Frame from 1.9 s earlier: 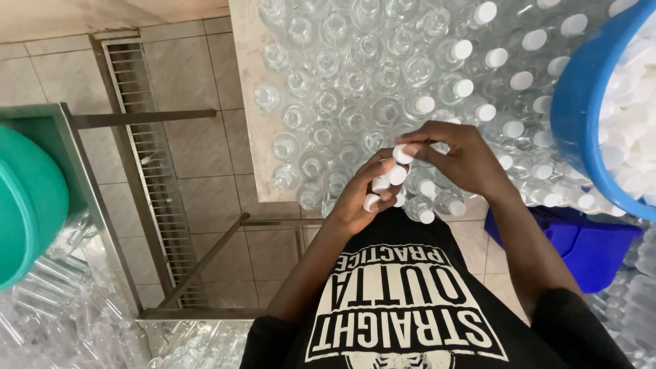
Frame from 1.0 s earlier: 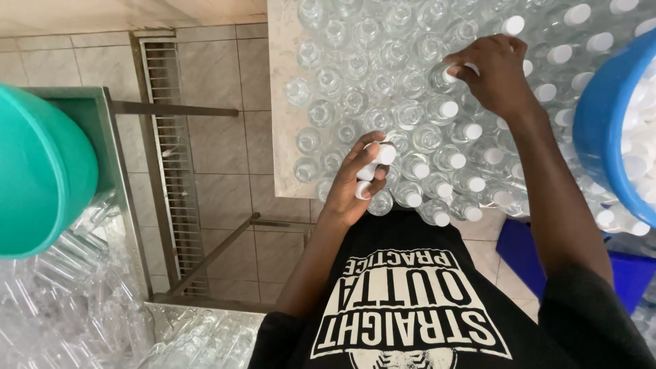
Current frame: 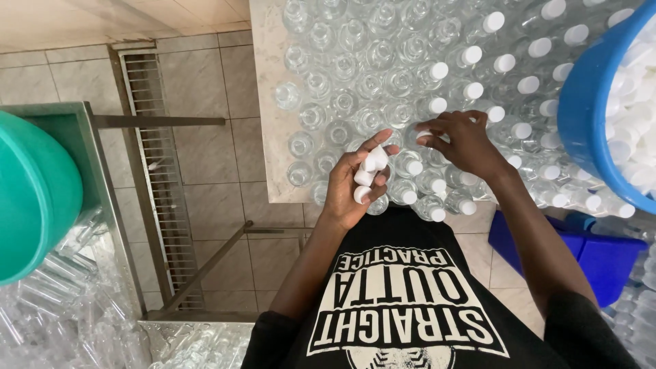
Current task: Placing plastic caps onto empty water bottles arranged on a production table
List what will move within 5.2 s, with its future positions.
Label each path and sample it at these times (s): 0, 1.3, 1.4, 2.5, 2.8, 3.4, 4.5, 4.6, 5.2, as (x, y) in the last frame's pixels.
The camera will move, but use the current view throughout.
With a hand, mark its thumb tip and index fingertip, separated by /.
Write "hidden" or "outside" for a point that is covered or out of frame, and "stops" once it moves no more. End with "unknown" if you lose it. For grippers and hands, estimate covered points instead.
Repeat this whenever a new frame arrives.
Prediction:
handful of white caps: (369, 172) (390, 163) (380, 163) (368, 168) (379, 162) (365, 133) (375, 135) (372, 138) (314, 222)
white bottle cap: hidden (420, 138) (438, 106) (451, 24) stops
white bottle cap: hidden (403, 141) (391, 138) (382, 136) (398, 122) outside (398, 121) (403, 122) outside
left hand: (365, 153)/(389, 133) (397, 152)/(405, 141) (388, 145)/(395, 137) (381, 140)/(384, 136) (395, 127)/(390, 121) (362, 99)/(381, 93) (397, 115)/(388, 101) (389, 121)/(384, 107) (313, 189)/(325, 188)
right hand: (419, 141)/(417, 130) (417, 153)/(410, 122) (434, 115)/(432, 89) (451, 22)/(444, 21) (447, 26)/(453, 10) outside (390, 145)/(390, 122) (396, 138)/(395, 115) outside

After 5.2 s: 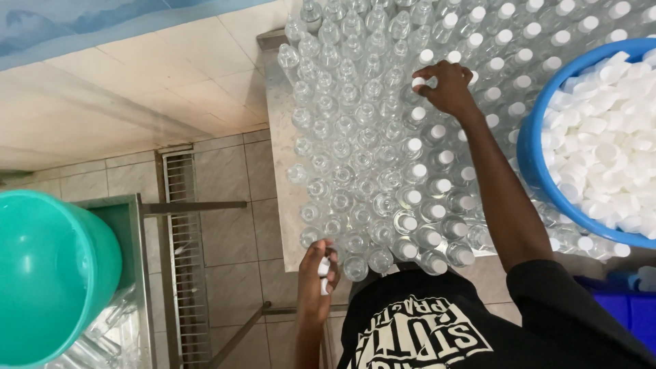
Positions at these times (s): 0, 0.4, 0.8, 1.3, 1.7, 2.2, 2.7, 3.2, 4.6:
handful of white caps: (324, 275) (354, 235) (363, 225) (370, 207) (363, 203) (348, 216) (358, 203) (364, 174) (345, 167)
white bottle cap: hidden hidden (366, 208) (373, 177) (402, 94) (398, 66) stops
white bottle cap: hidden hidden hidden hidden (363, 181) (343, 195) (363, 164) (376, 116) (435, 13)
left hand: (321, 244)/(332, 244) (349, 219)/(357, 204) (360, 199)/(365, 197) (365, 170)/(366, 175) (356, 176)/(361, 173) (332, 191)/(342, 189) (354, 171)/(356, 162) (350, 135)/(358, 134) (327, 138)/(341, 136)
right hand: (412, 87)/(413, 78) (416, 88)/(408, 79) (413, 89)/(412, 87) (376, 192)/(372, 170) (395, 108)/(397, 91) (396, 68)/(396, 66) (390, 74)/(391, 67) (376, 119)/(371, 110) (373, 103)/(369, 87)

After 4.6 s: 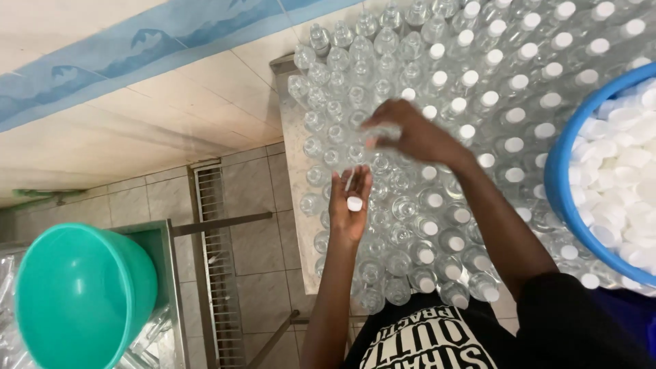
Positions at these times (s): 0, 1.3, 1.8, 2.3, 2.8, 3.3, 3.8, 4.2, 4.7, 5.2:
handful of white caps: (355, 204) (413, 65) hidden hidden hidden hidden hidden hidden hidden hidden
handful of white caps: hidden hidden hidden hidden hidden hidden outside (607, 204) (261, 305) (207, 281)
left hand: (335, 175)/(350, 172) (277, 278)/(284, 270) (342, 262)/(354, 250) outside outside outside outside (613, 179)/(632, 175) (251, 293)/(265, 283) (203, 266)/(216, 258)
right hand: (378, 144)/(373, 128) (410, 63)/(413, 66) (417, 120)/(424, 93) outside outside outside outside outside (272, 330)/(273, 301) (202, 287)/(215, 265)

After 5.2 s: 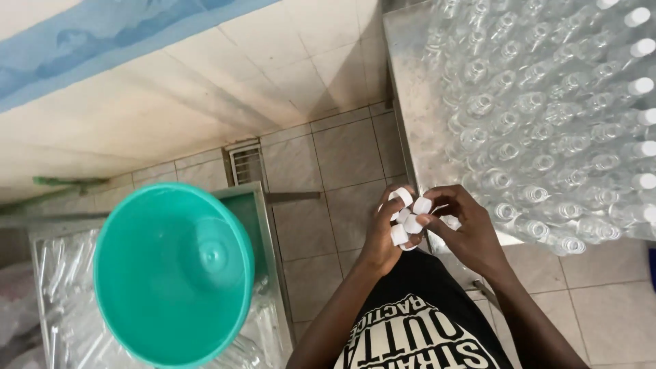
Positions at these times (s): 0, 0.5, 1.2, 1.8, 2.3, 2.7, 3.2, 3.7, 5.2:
handful of white caps: (406, 218) (347, 101) outside outside outside outside outside outside outside
white bottle cap: hidden (423, 74) outside outside outside stops
left hand: (404, 198)/(409, 191) (355, 82)/(360, 83) outside outside outside outside outside outside outside
right hand: (420, 219)/(427, 194) (415, 71)/(426, 64) outside outside outside outside outside outside outside

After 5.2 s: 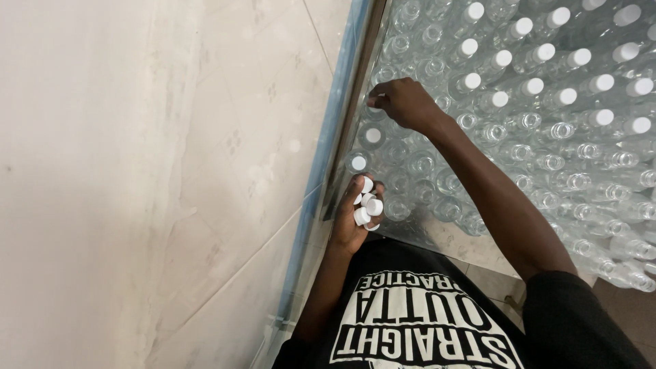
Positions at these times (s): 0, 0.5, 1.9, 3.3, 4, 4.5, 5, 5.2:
handful of white caps: (367, 205) (373, 205) (372, 182) (368, 174) (356, 158) (348, 216) (372, 219) (377, 230)
white bottle cap: (366, 184) (372, 179) (387, 71) stops
white bottle cap: hidden hidden hidden (381, 185) (406, 84) (414, 4) hidden hidden
left hand: (361, 178)/(372, 178) (365, 175)/(378, 175) (357, 151)/(368, 163) (357, 146)/(366, 154) (332, 129)/(348, 138) (337, 201)/(344, 202) (348, 191)/(377, 210) (357, 193)/(381, 222)
right hand: (371, 100)/(372, 99) (370, 103)/(373, 95) (381, 111)/(385, 100) (393, 41)/(392, 30) (407, 96)/(407, 80) (408, 5)/(410, 2) (388, 61)/(391, 38) (371, 218)/(364, 199)

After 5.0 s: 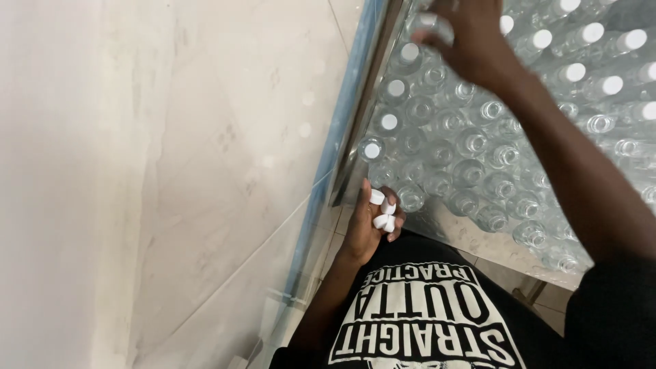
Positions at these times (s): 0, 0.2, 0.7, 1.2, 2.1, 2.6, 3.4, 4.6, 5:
handful of white caps: (384, 213) (389, 225) (357, 217) (358, 220) (364, 201) (384, 200) (374, 193) hidden hidden
white bottle cap: (376, 197) (386, 199) (385, 183) (384, 180) (387, 180) (387, 180) (387, 180) hidden hidden
white bottle cap: hidden hidden (358, 209) (365, 199) (417, 142) stops
left hand: (362, 182)/(391, 204) (371, 185)/(394, 217) (356, 201)/(368, 189) (366, 200)/(358, 193) (367, 184)/(369, 180) (387, 191)/(380, 165) (373, 191)/(387, 173) (384, 178)/(386, 169) (379, 191)/(381, 185)
right hand: (416, 43)/(421, 16) (384, 213)/(377, 192) (378, 193)/(379, 173) (378, 179)/(381, 173) (416, 138)/(419, 133) (413, 161)/(414, 137) (414, 122)/(419, 100) (436, 91)/(442, 69) (429, 100)/(442, 64)

